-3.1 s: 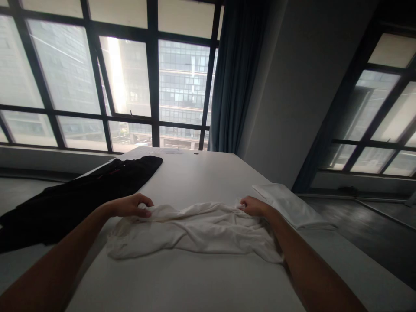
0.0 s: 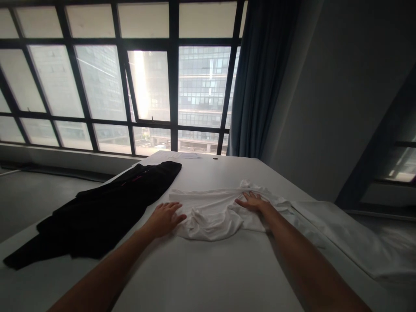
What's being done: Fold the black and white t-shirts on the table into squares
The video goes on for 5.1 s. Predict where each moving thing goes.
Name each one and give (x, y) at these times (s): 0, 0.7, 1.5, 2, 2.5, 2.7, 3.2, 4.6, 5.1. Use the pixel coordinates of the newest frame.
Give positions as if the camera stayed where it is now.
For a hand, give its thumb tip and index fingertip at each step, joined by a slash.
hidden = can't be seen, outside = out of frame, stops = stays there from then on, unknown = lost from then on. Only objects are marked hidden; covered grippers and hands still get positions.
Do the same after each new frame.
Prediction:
white t-shirt: (214, 212) (225, 207) (236, 218) (240, 231) (228, 233) (228, 235) (227, 237) (220, 203) (223, 198)
left hand: (185, 216)/(184, 206) (181, 215)/(185, 203) (187, 221)/(184, 216) (160, 225)/(169, 218) (173, 243)/(180, 217) (156, 243)/(168, 214) (180, 233)/(179, 212) (195, 185)/(188, 176) (196, 191)/(194, 191)
right hand: (235, 197)/(244, 191) (274, 222)/(268, 211) (296, 255)/(282, 235) (338, 247)/(327, 247) (292, 240)/(284, 226) (296, 246)/(286, 234) (279, 235)/(276, 222) (248, 196)/(252, 188) (254, 200)/(255, 199)

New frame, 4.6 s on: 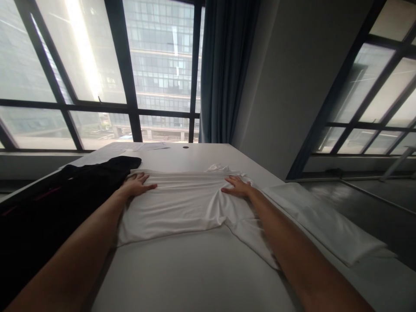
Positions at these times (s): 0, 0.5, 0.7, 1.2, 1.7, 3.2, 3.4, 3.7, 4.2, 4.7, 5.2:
white t-shirt: (190, 203) (190, 200) (187, 206) (194, 230) (195, 224) (192, 242) (191, 259) (191, 258) (186, 258) (185, 257) (178, 252)
left hand: (156, 185)/(148, 174) (151, 199)/(150, 197) (128, 251)/(131, 235) (74, 297)/(81, 289) (35, 307)/(67, 279) outside/(69, 285) outside/(56, 302) (66, 299)/(82, 264) (70, 283)/(70, 274) (68, 283)/(70, 275) (68, 275)/(72, 268)
right hand: (221, 190)/(225, 179) (228, 197)/(229, 194) (249, 243)/(247, 230) (291, 264)/(280, 254) (307, 260)/(271, 224) (290, 247)/(275, 225) (305, 263)/(287, 238) (282, 249)/(274, 235) (269, 223)/(258, 208) (260, 220)/(252, 215) (250, 217)/(246, 199)

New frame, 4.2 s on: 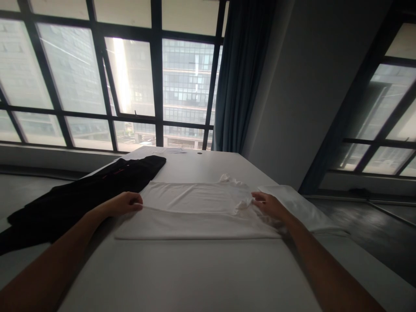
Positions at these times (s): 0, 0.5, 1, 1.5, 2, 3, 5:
white t-shirt: (198, 212) (198, 213) (194, 210) (196, 211) (196, 214) (195, 225) (188, 212)
left hand: (144, 207)/(140, 208) (143, 207)/(139, 208) (142, 205)/(139, 206) (148, 202)/(148, 200) (158, 221)/(162, 205) (151, 207)/(150, 205) (144, 207)/(143, 198)
right hand: (254, 203)/(249, 195) (249, 201)/(245, 199) (242, 199)/(242, 188) (241, 204)/(242, 198) (241, 211)/(242, 203) (244, 208)/(241, 203) (231, 214)/(233, 205)

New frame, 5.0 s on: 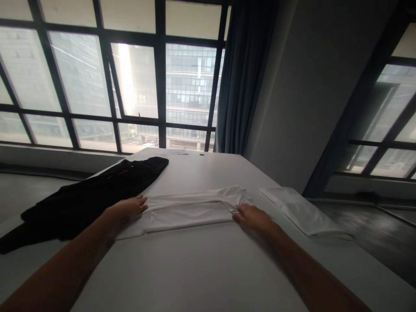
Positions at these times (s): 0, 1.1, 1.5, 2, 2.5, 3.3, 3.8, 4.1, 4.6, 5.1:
white t-shirt: (190, 212) (178, 198) (203, 210) (203, 212) (207, 214) (210, 210) (210, 210) (211, 211) (210, 208) (205, 217)
left hand: (147, 206)/(146, 198) (155, 209)/(160, 205) (184, 242)/(189, 237) (176, 256)/(180, 247) (182, 235)/(191, 236) (191, 207)/(189, 201) (188, 222)/(190, 208) (196, 237)/(200, 216) (194, 226)/(198, 228) (182, 191)/(186, 197)
right hand: (232, 214)/(235, 205) (197, 184)/(198, 181) (222, 197)/(220, 197) (227, 232)/(219, 224) (233, 239)/(225, 231) (227, 204)/(229, 204) (233, 222)/(230, 220) (230, 221)/(220, 212) (230, 216)/(224, 216) unknown

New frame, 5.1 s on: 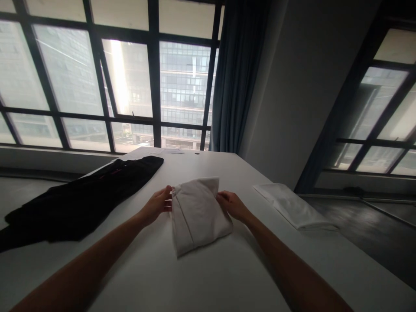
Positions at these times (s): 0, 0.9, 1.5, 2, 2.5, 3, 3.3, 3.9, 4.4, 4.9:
white t-shirt: (199, 215) (195, 222) (194, 220) (196, 217) (193, 219) (198, 215) (198, 213) (231, 203) (287, 201) (281, 200)
left hand: (176, 189)/(181, 195) (174, 201)/(171, 206) (167, 200)/(164, 206) (168, 193)/(167, 196) (194, 228)/(191, 207) (193, 234)/(195, 208) unknown

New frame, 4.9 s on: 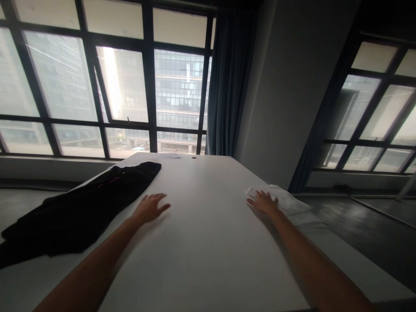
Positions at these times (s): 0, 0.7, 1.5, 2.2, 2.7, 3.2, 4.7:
black t-shirt with pink lettering: (83, 207) (110, 204) (173, 224) (182, 227) (183, 214) (189, 193) (189, 211)
left hand: (168, 205)/(167, 196) (162, 203)/(166, 195) (172, 215)/(167, 196) (175, 203)/(166, 217) (171, 194)/(162, 190) (173, 172)/(168, 168) (152, 205)/(150, 197)
right hand: (248, 199)/(254, 192) (228, 205)/(228, 201) (211, 210)/(204, 209) (213, 202)/(213, 203) (205, 197)/(208, 190) (214, 180)/(218, 178) unknown

